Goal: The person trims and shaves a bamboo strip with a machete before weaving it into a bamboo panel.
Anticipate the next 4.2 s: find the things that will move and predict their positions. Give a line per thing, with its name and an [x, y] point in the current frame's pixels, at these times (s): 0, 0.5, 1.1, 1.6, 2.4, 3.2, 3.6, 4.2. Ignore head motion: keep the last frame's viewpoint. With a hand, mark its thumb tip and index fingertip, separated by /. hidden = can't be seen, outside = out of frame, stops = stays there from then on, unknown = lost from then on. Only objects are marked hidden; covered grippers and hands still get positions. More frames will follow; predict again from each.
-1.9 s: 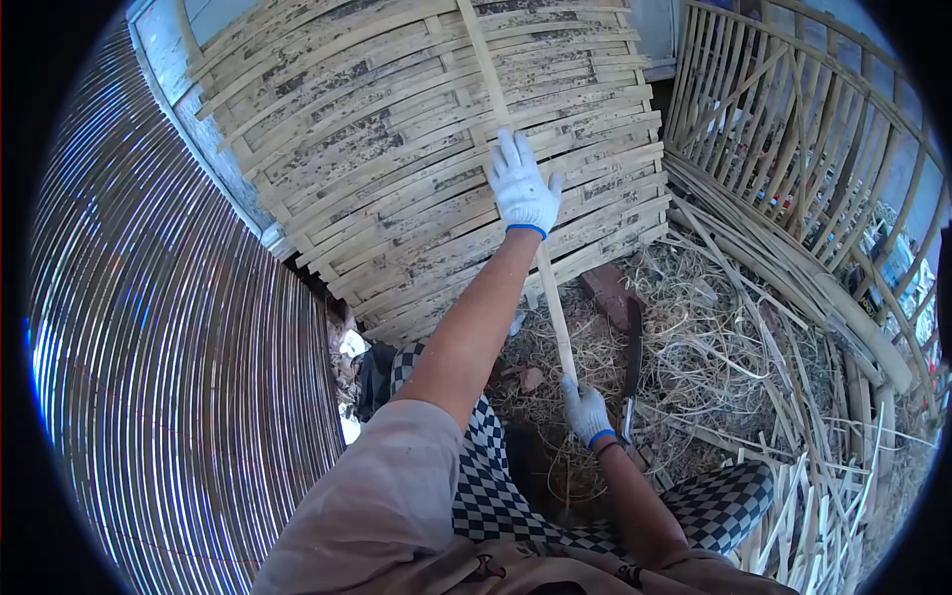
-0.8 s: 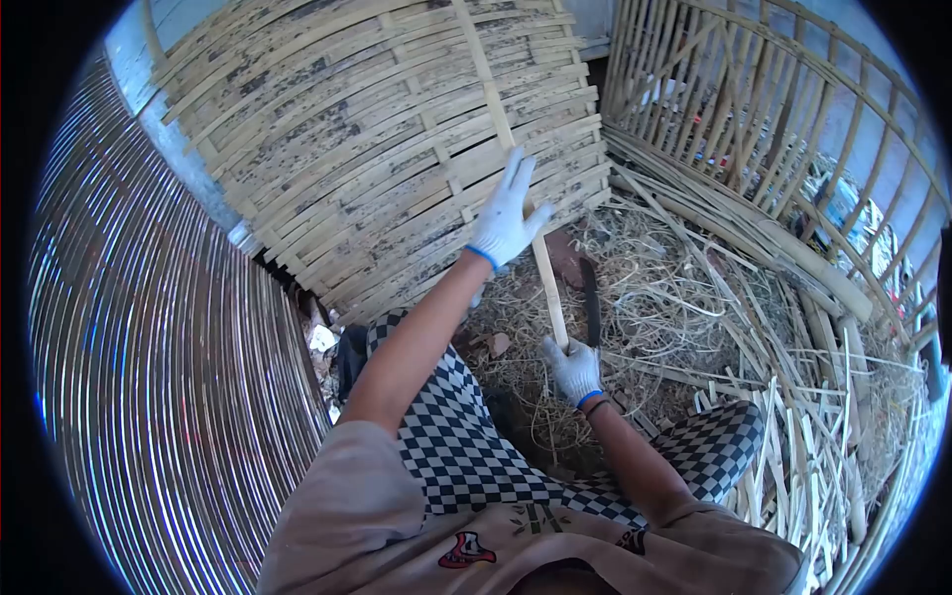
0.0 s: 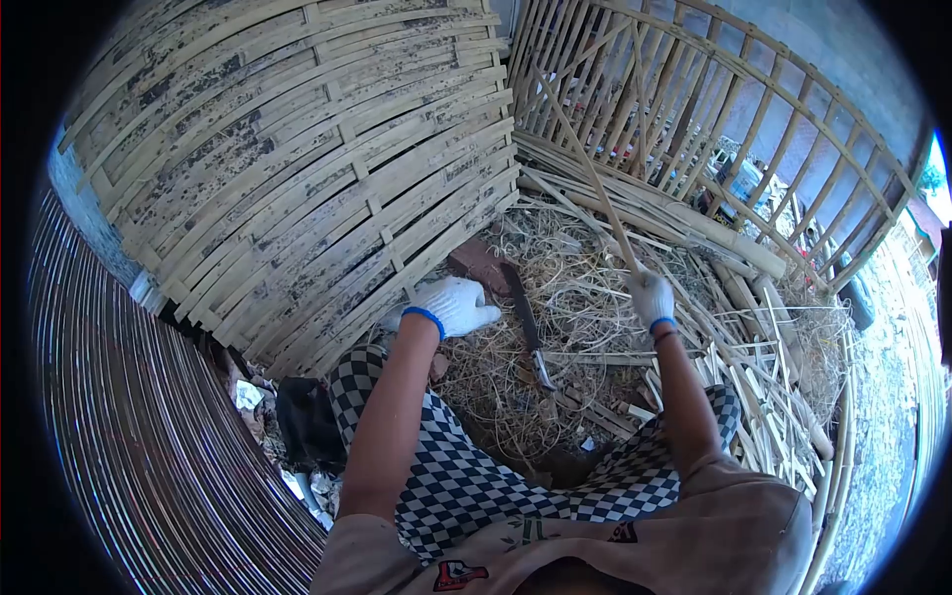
pale bamboo strip: hidden hidden hidden hidden hidden [771, 405] [765, 365] [770, 360]
left hand: [497, 316]/[476, 307] [492, 306]/[472, 297] [497, 314]/[477, 306] [498, 316]/[480, 308] [532, 340]/[525, 324] [548, 349]/[539, 335] [597, 356]/[591, 338] [575, 361]/[568, 344]
right hand: [630, 277]/[637, 278] [681, 300]/[686, 309] [715, 403]/[726, 401] [725, 334]/[730, 332] [710, 367]/[716, 372] [740, 360]/[751, 357] [732, 283]/[738, 290] [746, 304]/[749, 312]

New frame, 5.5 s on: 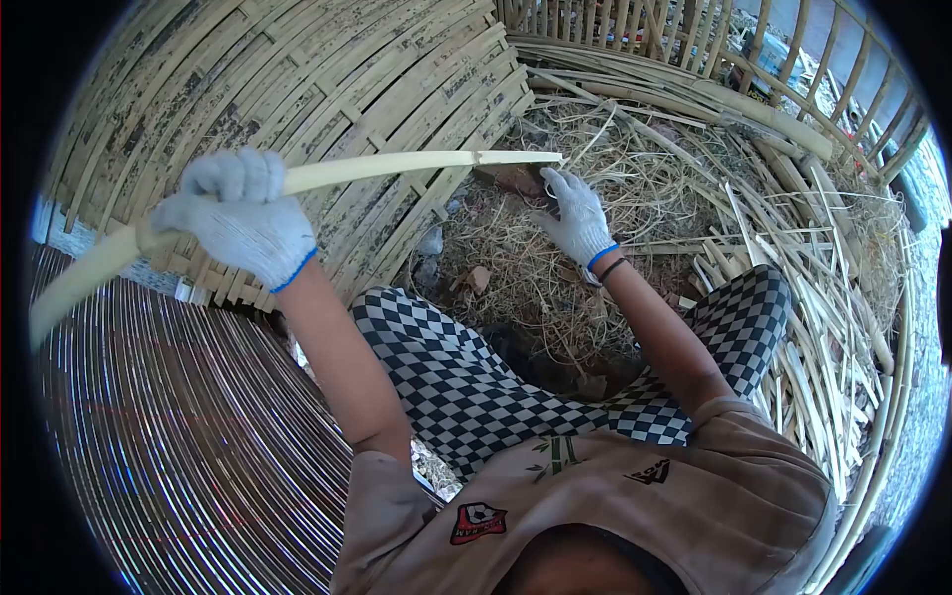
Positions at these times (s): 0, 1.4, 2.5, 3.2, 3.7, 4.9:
pale bamboo strip: [350, 168] [285, 118] [682, 127] [331, 64] [295, 127] [281, 114]
dark-bladed machete: [553, 201] [572, 175] [632, 58] [580, 71] [533, 89] [509, 100]
left hand: [152, 212]/[222, 209] [203, 135]/[214, 118] [574, 139]/[557, 105] [368, 59]/[385, 63] [243, 84]/[263, 76] [215, 124]/[290, 95]
right hand: [539, 215]/[550, 171] [567, 206]/[573, 214] [649, 135]/[643, 150] [589, 167]/[597, 159] [551, 182]/[559, 175] [534, 195]/[536, 182]

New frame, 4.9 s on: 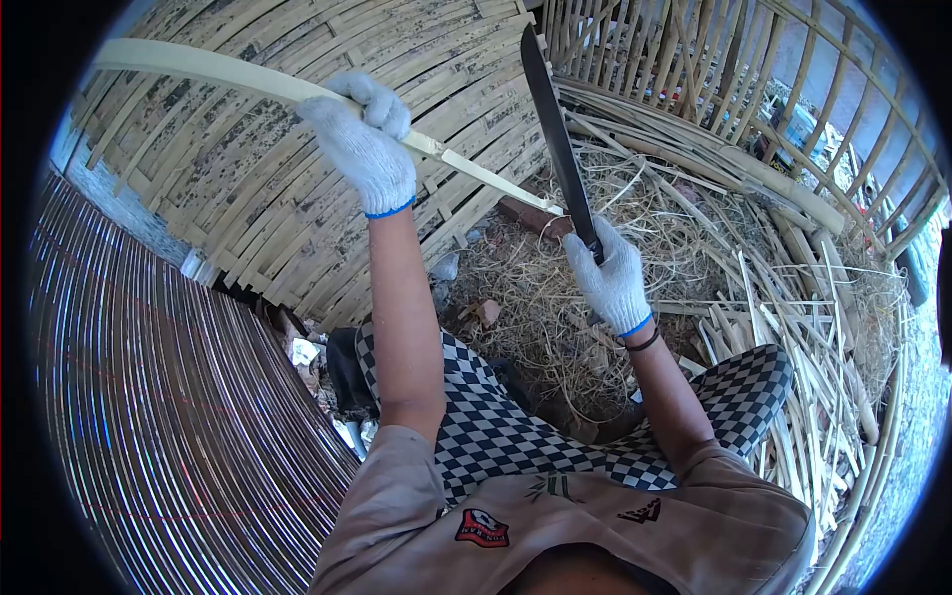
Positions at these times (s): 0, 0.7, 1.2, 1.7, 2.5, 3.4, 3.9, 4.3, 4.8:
pale bamboo strip: [357, 113] [319, 238] [350, 168] [366, 98] [425, 69] [403, 92] [393, 104] [380, 98] [345, 122]
dark-bladed machete: [559, 146] [553, 158] [551, 156] [516, 164] [472, 78] [468, 98] [471, 118] [454, 121] [464, 152]
left hand: [290, 103]/[367, 97] [99, 299]/[152, 276] [157, 188]/[244, 162] [357, 67]/[418, 111] [401, 42]/[442, 90] [395, 59]/[428, 114] [371, 65]/[411, 117] [358, 71]/[393, 108] [347, 91]/[371, 123]
right hand: [573, 243]/[575, 230] [578, 244]/[578, 235] [580, 243]/[582, 239] [560, 253]/[562, 240] [493, 173]/[502, 163] [492, 200]/[500, 191] [495, 199]/[507, 193] [484, 211]/[494, 206] [496, 221]/[503, 215]

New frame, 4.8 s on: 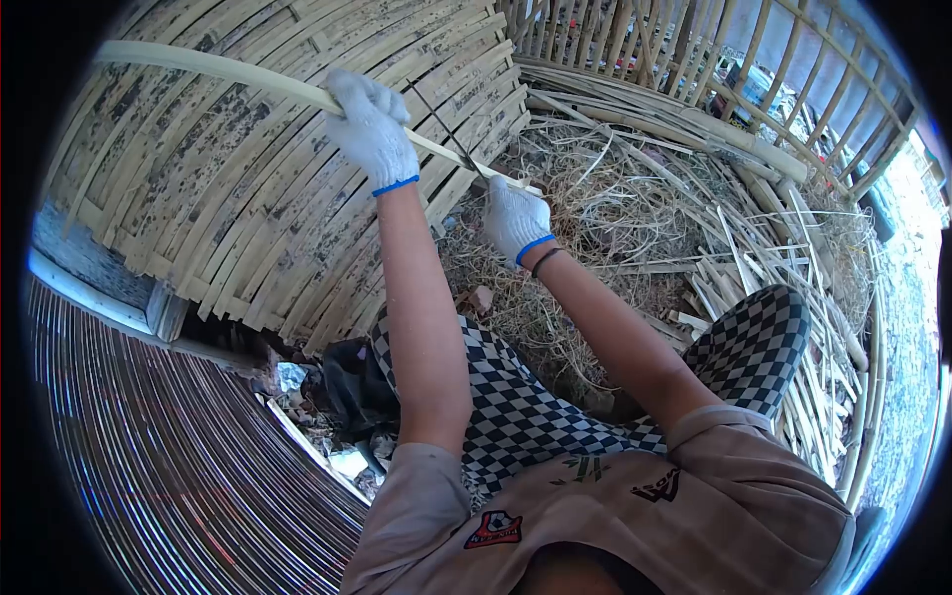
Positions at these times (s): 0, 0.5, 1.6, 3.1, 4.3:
pale bamboo strip: [335, 103] [375, 125] [398, 146] [479, 93] [441, 116]
dark-bladed machete: [449, 134] [476, 136] [470, 150] [547, 207] [477, 149]
left hand: [337, 66]/[366, 102] [405, 86]/[422, 128] [393, 103]/[420, 149] [437, 20]/[448, 62] [365, 45]/[379, 94]
right hand: [492, 203]/[498, 196] [511, 213]/[516, 202] [517, 212]/[522, 204] [553, 247]/[554, 248] [517, 208]/[521, 205]

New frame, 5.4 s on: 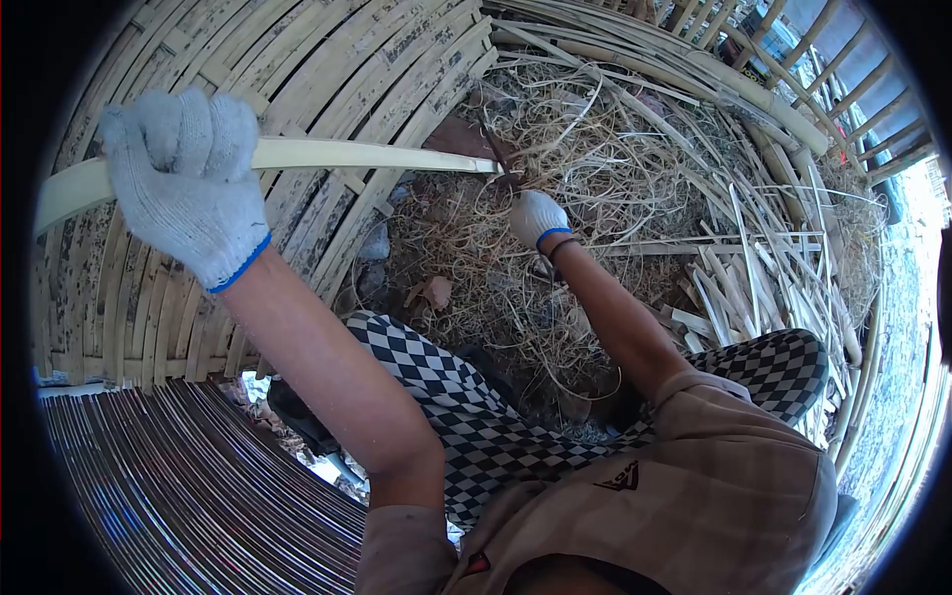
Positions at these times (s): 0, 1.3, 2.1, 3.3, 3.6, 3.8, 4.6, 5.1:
pale bamboo strip: [283, 153] [94, 238] [104, 285] [185, 254] [182, 254] [203, 244] [230, 219] [225, 237]
dark-bladed machete: [500, 158] [354, 101] [346, 245] [258, 212] [289, 191] [269, 184] [251, 174] [240, 189]
right hand: [512, 206]/[516, 199] [469, 233]/[478, 205] [495, 375]/[517, 355] [367, 306]/[355, 264] [433, 313]/[442, 277] [429, 302]/[433, 263] [375, 290]/[366, 249] [372, 286]/[361, 259]

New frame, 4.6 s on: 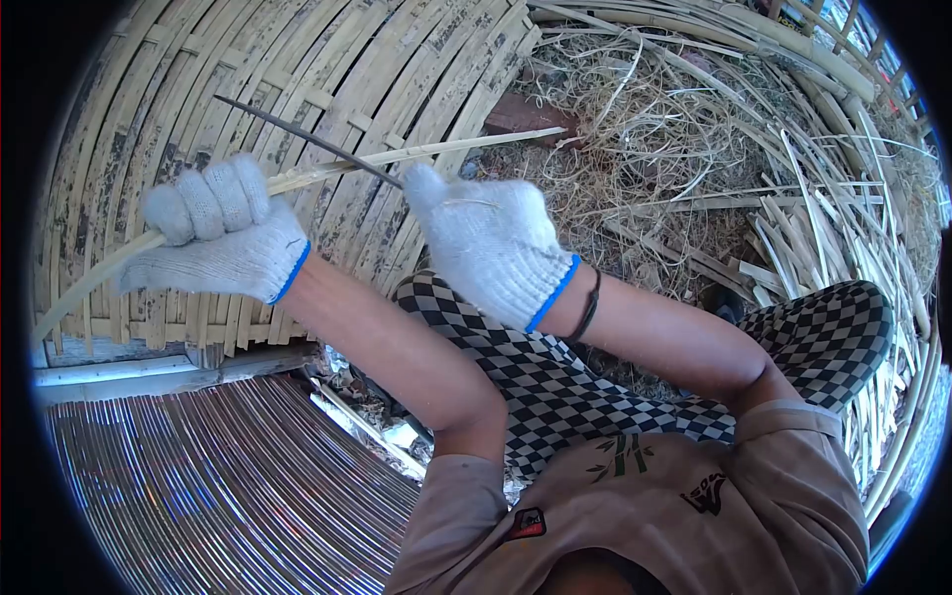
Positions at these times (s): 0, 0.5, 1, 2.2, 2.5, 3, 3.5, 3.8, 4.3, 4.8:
pale bamboo strip: [305, 176] [302, 191] [304, 188] [318, 172] [321, 169] [339, 150] [345, 155] [342, 154] [345, 155] [355, 143]
dark-bladed machete: [320, 143] [312, 155] [328, 150] [338, 142] [359, 135] [413, 110] [523, 127] [470, 121] [512, 112] [545, 113]
left hand: [123, 298]/[189, 254] [135, 308]/[195, 265] [132, 308]/[196, 266] [129, 295]/[198, 248] [129, 295]/[196, 246] [118, 274]/[189, 234] [117, 293]/[187, 238] [113, 274]/[186, 236] [124, 269]/[196, 244] [116, 291]/[194, 235]
right hand: [432, 227]/[422, 193] [429, 225]/[419, 202] [436, 213]/[431, 193] [467, 220]/[465, 196] [483, 202]/[476, 182] [500, 183]/[505, 169] [565, 174]/[566, 164] [549, 167]/[550, 155] [564, 157]/[565, 147] [585, 159]/[587, 150]

